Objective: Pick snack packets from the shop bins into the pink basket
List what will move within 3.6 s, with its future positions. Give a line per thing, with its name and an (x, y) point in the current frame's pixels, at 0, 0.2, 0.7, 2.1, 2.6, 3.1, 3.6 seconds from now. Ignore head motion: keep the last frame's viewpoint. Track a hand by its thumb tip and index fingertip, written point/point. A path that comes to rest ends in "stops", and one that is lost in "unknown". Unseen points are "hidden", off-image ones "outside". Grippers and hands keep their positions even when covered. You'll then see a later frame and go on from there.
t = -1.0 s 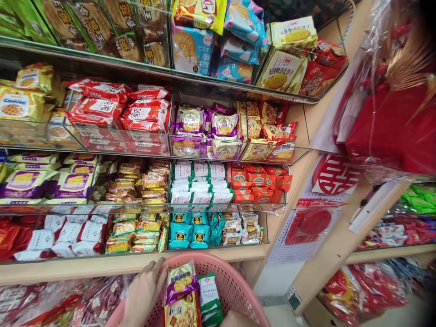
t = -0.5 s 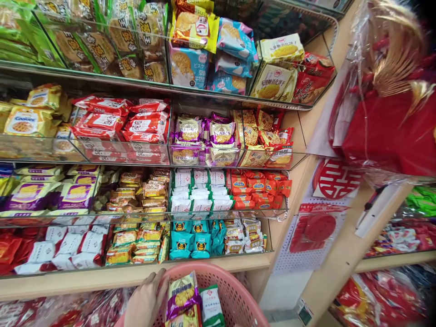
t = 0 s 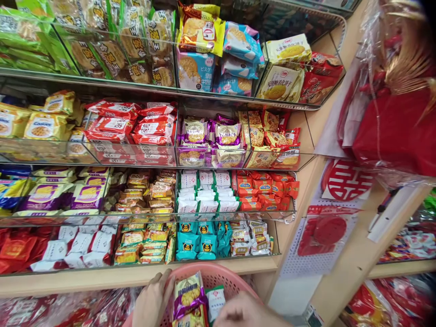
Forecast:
pink plastic basket: (198, 307) (199, 305) (199, 297) outside outside outside outside
white and green snack packet: (223, 180) (223, 180) (207, 180) (194, 180) (232, 297) (218, 300) (217, 301)

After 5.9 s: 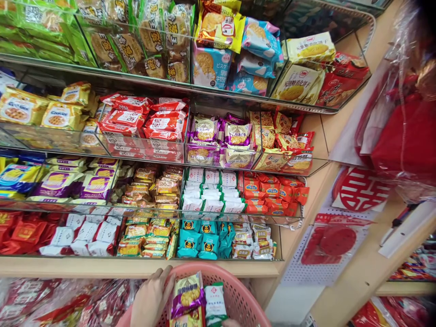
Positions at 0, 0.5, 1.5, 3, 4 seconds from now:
pink plastic basket: (196, 305) (197, 300) (196, 297) (195, 309) outside
white and green snack packet: (229, 180) (229, 180) (229, 180) (229, 179) (226, 277)

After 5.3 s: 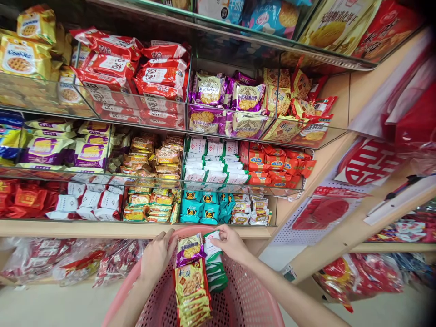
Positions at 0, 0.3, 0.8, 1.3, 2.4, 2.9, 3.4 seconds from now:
pink plastic basket: (196, 289) (196, 289) (196, 290) (195, 283) hidden hidden (192, 264)
white and green snack packet: (213, 244) (210, 245) (212, 248) (211, 249) hidden hidden (209, 252)
right hand: (211, 240)/(214, 233) (209, 239)/(213, 236) (218, 254)/(215, 244) (216, 261)/(215, 241) unknown

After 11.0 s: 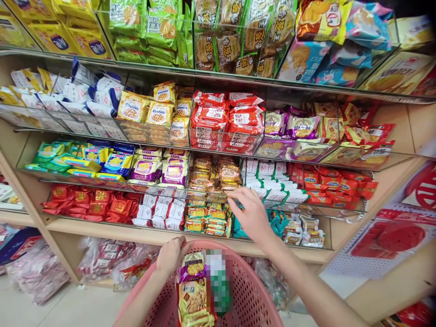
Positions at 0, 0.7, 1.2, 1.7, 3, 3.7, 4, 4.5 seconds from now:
pink plastic basket: (201, 293) (202, 287) (201, 287) (202, 290) outside outside outside outside
small brown and gold snack packet: hidden (214, 183) (213, 182) (215, 177) (241, 322) hidden hidden hidden
right hand: (231, 199)/(225, 197) (214, 181)/(212, 185) (216, 176)/(214, 180) (227, 167)/(223, 171) outside/(235, 314) outside outside outside/(221, 326)

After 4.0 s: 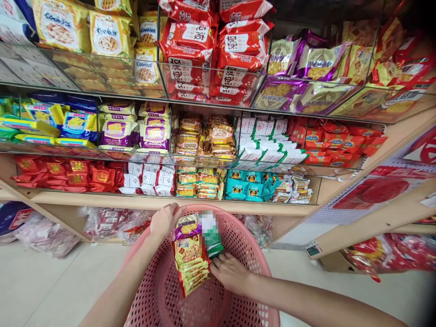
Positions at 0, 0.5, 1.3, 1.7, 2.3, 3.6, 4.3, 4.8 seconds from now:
pink plastic basket: (198, 277) (198, 279) (200, 280) (200, 273) (199, 252) (199, 253) (201, 265) (202, 267)
small brown and gold snack packet: hidden hidden hidden (220, 134) (220, 134) (217, 133) (225, 194) (224, 264)
right hand: (221, 278)/(211, 268) (224, 278)/(212, 267) (233, 277)/(229, 260) (228, 278)/(227, 261) (218, 174)/(218, 172) (224, 136)/(216, 129) (232, 200)/(221, 184) (233, 269)/(226, 261)

